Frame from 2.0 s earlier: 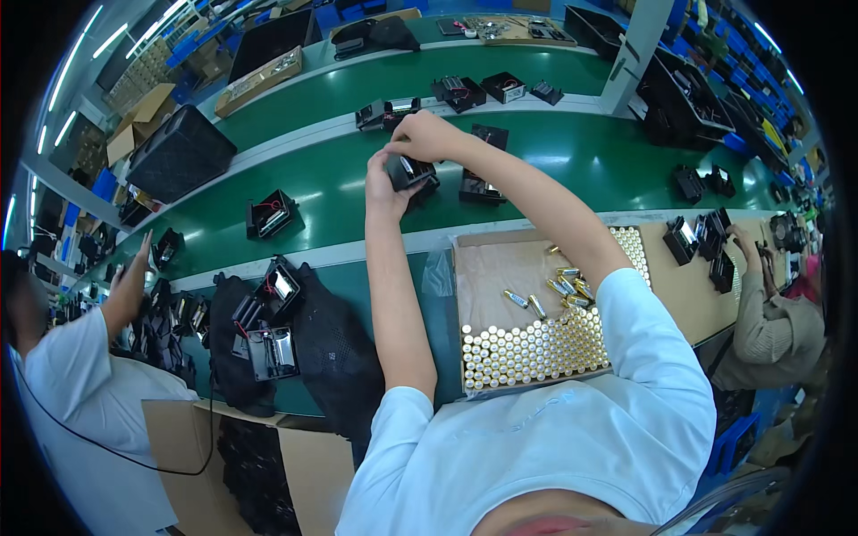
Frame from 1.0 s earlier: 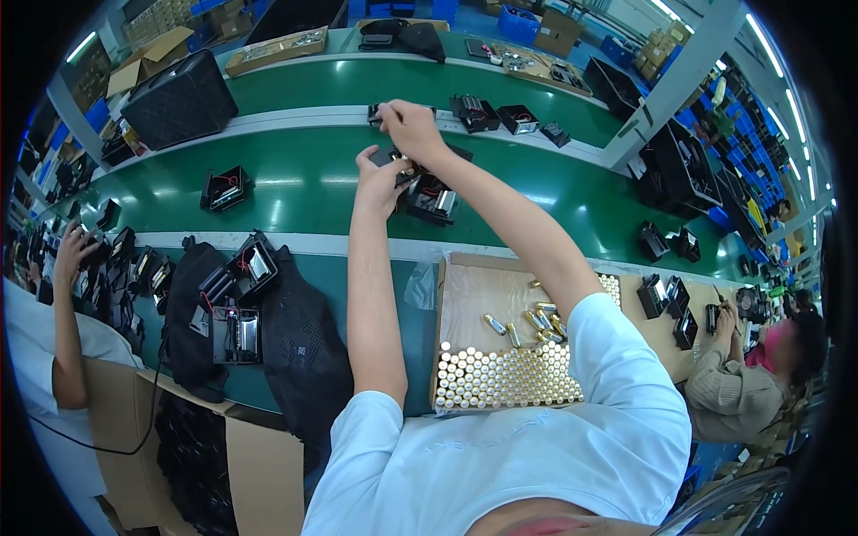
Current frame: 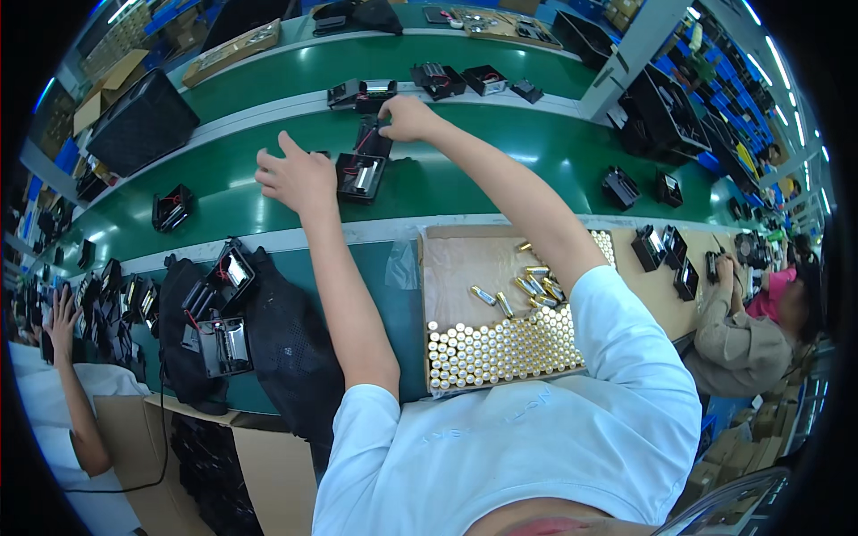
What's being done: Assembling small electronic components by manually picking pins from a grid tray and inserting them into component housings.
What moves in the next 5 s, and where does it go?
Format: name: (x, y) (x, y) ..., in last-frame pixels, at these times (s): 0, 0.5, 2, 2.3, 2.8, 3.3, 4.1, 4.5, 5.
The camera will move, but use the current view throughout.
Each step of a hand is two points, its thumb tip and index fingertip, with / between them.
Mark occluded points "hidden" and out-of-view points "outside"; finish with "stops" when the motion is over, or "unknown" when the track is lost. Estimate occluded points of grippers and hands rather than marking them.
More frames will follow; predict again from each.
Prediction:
black battery housing: (320, 159) (164, 211) stops
black battery housing: (363, 163) (449, 147) (423, 149) (418, 153) (416, 151) (398, 150) (359, 152) (351, 150) (326, 180)
handful of gold AA batteries: hidden hidden (436, 129) (438, 138) (434, 139) (409, 136) (376, 138) (372, 143) hidden
left hand: (290, 155)/(270, 143) (439, 159)/(426, 146) (413, 116)/(413, 125) (416, 126)/(408, 128) (408, 125)/(392, 122) (399, 126)/(376, 127) (360, 136)/(346, 129) (357, 138)/(344, 131) (351, 128)/(324, 122)
right hand: (382, 132)/(386, 121) (487, 158)/(483, 149) (436, 137)/(437, 145) (437, 150)/(429, 142) (436, 152)/(423, 138) (429, 137)/(420, 120) (392, 119)/(388, 120) (368, 124)/(366, 118) (530, 229)/(523, 221)

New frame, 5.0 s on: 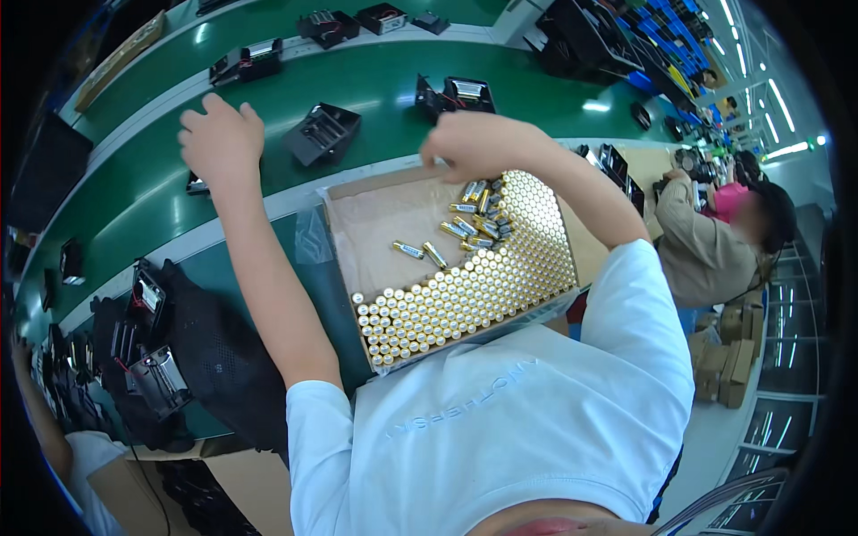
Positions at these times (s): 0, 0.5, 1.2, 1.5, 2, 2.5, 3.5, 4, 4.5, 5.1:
black battery housing: (323, 134) (323, 134) (277, 128) (273, 142) (250, 134) (222, 134) (160, 161) (138, 187) (181, 185) (181, 185)
black battery housing: (456, 96) (456, 96) (456, 96) (456, 96) (456, 96) (456, 96) (456, 96) (222, 157) (272, 141) (249, 140)
handful of gold AA batteries: hidden hidden (312, 97) (295, 99) (269, 104) (259, 107) (209, 130) (172, 165) (99, 253) (99, 253)
left hand: (232, 106)/(203, 108) (263, 123)/(230, 124) (266, 117)/(265, 113) (273, 104)/(264, 94) (257, 100)/(260, 100) (238, 108)/(224, 113) (215, 131)/(184, 132) (170, 167)/(140, 177) (250, 164)/(248, 131) (269, 184)/(256, 146)
right hand: (449, 172)/(440, 164) (478, 193)/(465, 190) (330, 86)/(338, 83) (285, 95)/(293, 90) (270, 91)/(275, 85) (255, 112)/(248, 106) (207, 124)/(205, 107) (260, 168)/(261, 152) (446, 186)/(445, 172) (462, 228)/(469, 214)

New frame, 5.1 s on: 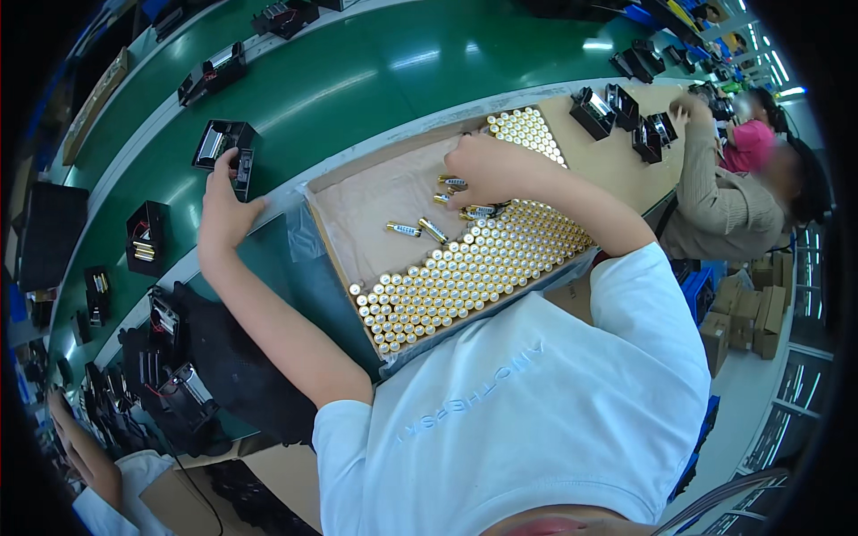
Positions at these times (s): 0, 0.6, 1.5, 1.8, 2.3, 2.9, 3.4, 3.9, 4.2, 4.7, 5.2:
black battery housing: (225, 150) (261, 119) (253, 122) (235, 132) (201, 156) (114, 277) stops
black battery housing: hidden hidden hidden hidden hidden hidden hidden (102, 338) (113, 256) (294, 78) (292, 95)
handful of gold AA batteries: (452, 185) (439, 193) (272, 117) (259, 117) (233, 129) (197, 197) stops
handful of gold AA batteries: hidden hidden hidden hidden hidden hidden hidden (476, 212) (455, 198) (295, 42) (290, 80)
left hand: (257, 186)/(236, 152) (254, 126)/(230, 113) (263, 102)/(254, 105) (261, 107)/(242, 110) (271, 113)/(237, 111) (159, 209)/(142, 223) (126, 341)/(121, 353) (102, 367)/(98, 373) (95, 276)/(92, 259) (287, 74)/(272, 63) (284, 79)/(268, 83)
right hand: (462, 194)/(468, 178) (448, 207)/(457, 194) (292, 121)/(287, 105) (290, 122)/(282, 103) (242, 102)/(243, 75) (265, 114)/(262, 110) (469, 196)/(470, 174) (483, 200)/(479, 185) (467, 194)/(469, 185) (299, 58)/(328, 63) (303, 81)/(309, 84)

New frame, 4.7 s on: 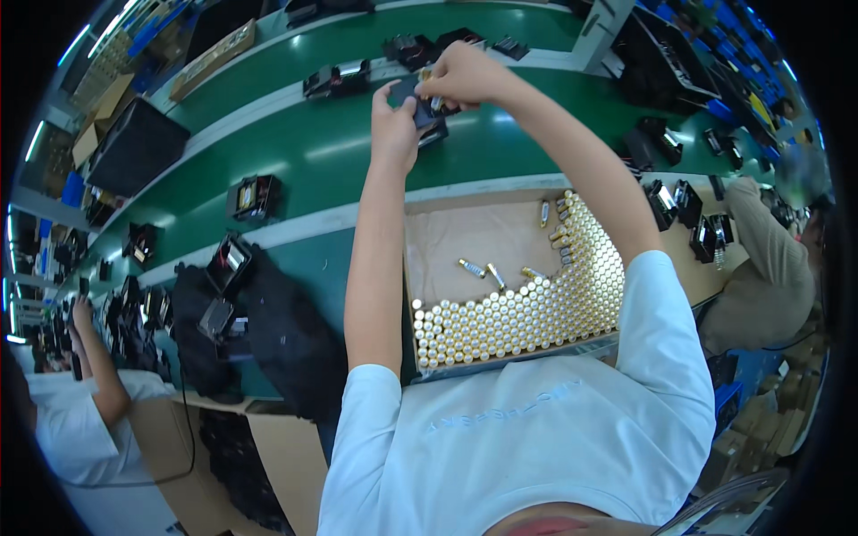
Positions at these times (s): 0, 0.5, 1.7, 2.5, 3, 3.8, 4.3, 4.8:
black battery housing: (418, 107) (397, 119) (410, 118) (368, 147) (200, 205) stops
black battery housing: hidden (535, 155) (535, 155) (535, 155) (535, 155) (498, 140) (440, 114) (439, 120)
handful of gold AA batteries: (428, 78) (414, 108) (405, 111) (286, 148) (202, 189) stops
handful of gold AA batteries: hidden hidden hidden (500, 258) (478, 247) (493, 185) (468, 76) (440, 75)
left hand: (408, 101)/(396, 86) (403, 104)/(387, 102) (412, 117)/(383, 93) (350, 115)/(325, 98) (405, 114)/(399, 98) (450, 164)/(455, 144) (408, 103)/(408, 100) (408, 77)/(413, 79)
right hand: (424, 91)/(446, 103) (422, 112)/(425, 115) (413, 100)/(412, 81) (504, 267)/(520, 261) (476, 272)/(495, 259) (469, 209)/(477, 211) (435, 91)/(450, 107) (425, 91)/(446, 94)

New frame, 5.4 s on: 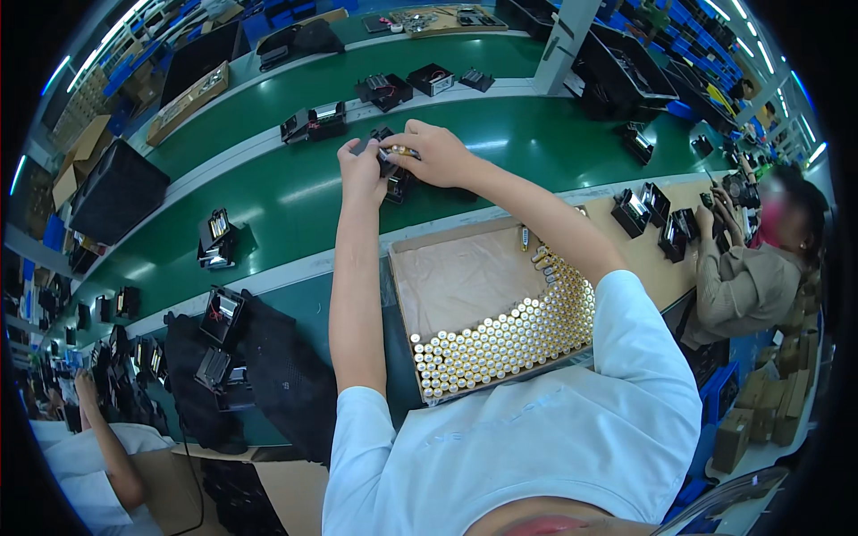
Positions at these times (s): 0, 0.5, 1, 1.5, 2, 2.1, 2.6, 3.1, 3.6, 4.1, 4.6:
black battery housing: (386, 158) (351, 167) (341, 167) (339, 189) (230, 231) stops
black battery housing: (546, 159) (546, 159) (546, 159) (425, 190) (429, 172) (428, 171) (428, 164) (424, 168) (422, 167) (411, 164) (405, 161)
handful of gold AA batteries: (398, 151) (361, 150) (344, 158) (337, 171) (325, 191) stops
handful of gold AA batteries: hidden hidden hidden hidden hidden hidden hidden (447, 162) (433, 145) (426, 138) (414, 152)
left hand: (373, 142)/(355, 140) (369, 145)/(342, 137) (353, 158)/(323, 140) (340, 158)/(316, 150) (407, 150)/(396, 142) (407, 151)/(396, 143) (414, 147)/(407, 139) (414, 143)/(419, 140) (401, 131)/(421, 140) (401, 137)/(401, 139) (409, 142)/(387, 136)
right hand: (396, 154)/(388, 142) (362, 120)/(357, 110) (349, 142)/(347, 138) (393, 170)/(405, 162) (501, 233)/(496, 216) (535, 255)/(529, 241) (540, 253)/(536, 245) (469, 168)/(465, 161) (438, 142)/(429, 140) (436, 146)/(433, 138) (461, 178)/(458, 171)

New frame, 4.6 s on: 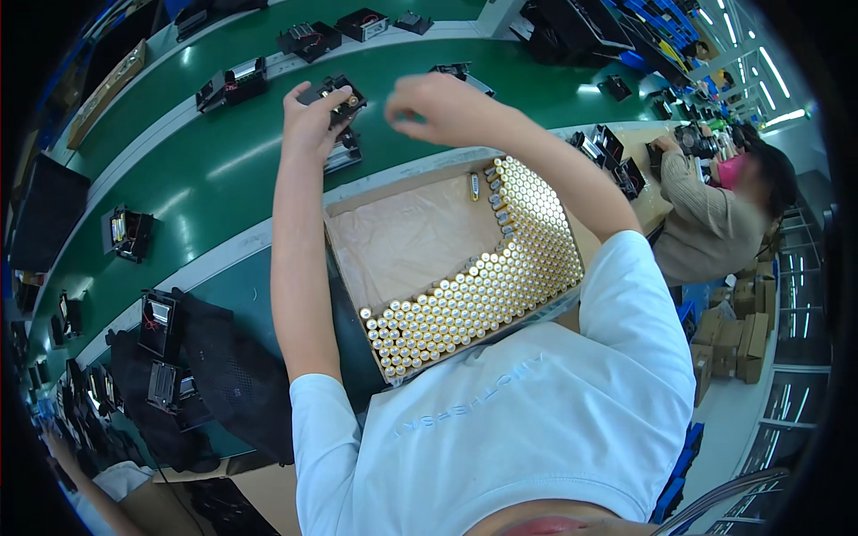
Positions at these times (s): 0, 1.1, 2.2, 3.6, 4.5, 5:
black battery housing: (337, 107) (316, 111) (138, 242) stops
black battery housing: (460, 78) (460, 78) (357, 124) (358, 123) (346, 113) (348, 111)
handful of gold AA batteries: (346, 99) (318, 97) (123, 237) stops
left hand: (341, 88)/(316, 85) (321, 108)/(295, 86) (352, 109)/(350, 94) (338, 85)/(346, 90) (329, 84)/(331, 89) (350, 90)/(330, 94)
right hand: (402, 122)/(398, 115) (332, 106)/(328, 93) (392, 277)/(390, 276) (356, 94)/(358, 82) (387, 288)/(387, 291) (386, 277)/(381, 285)

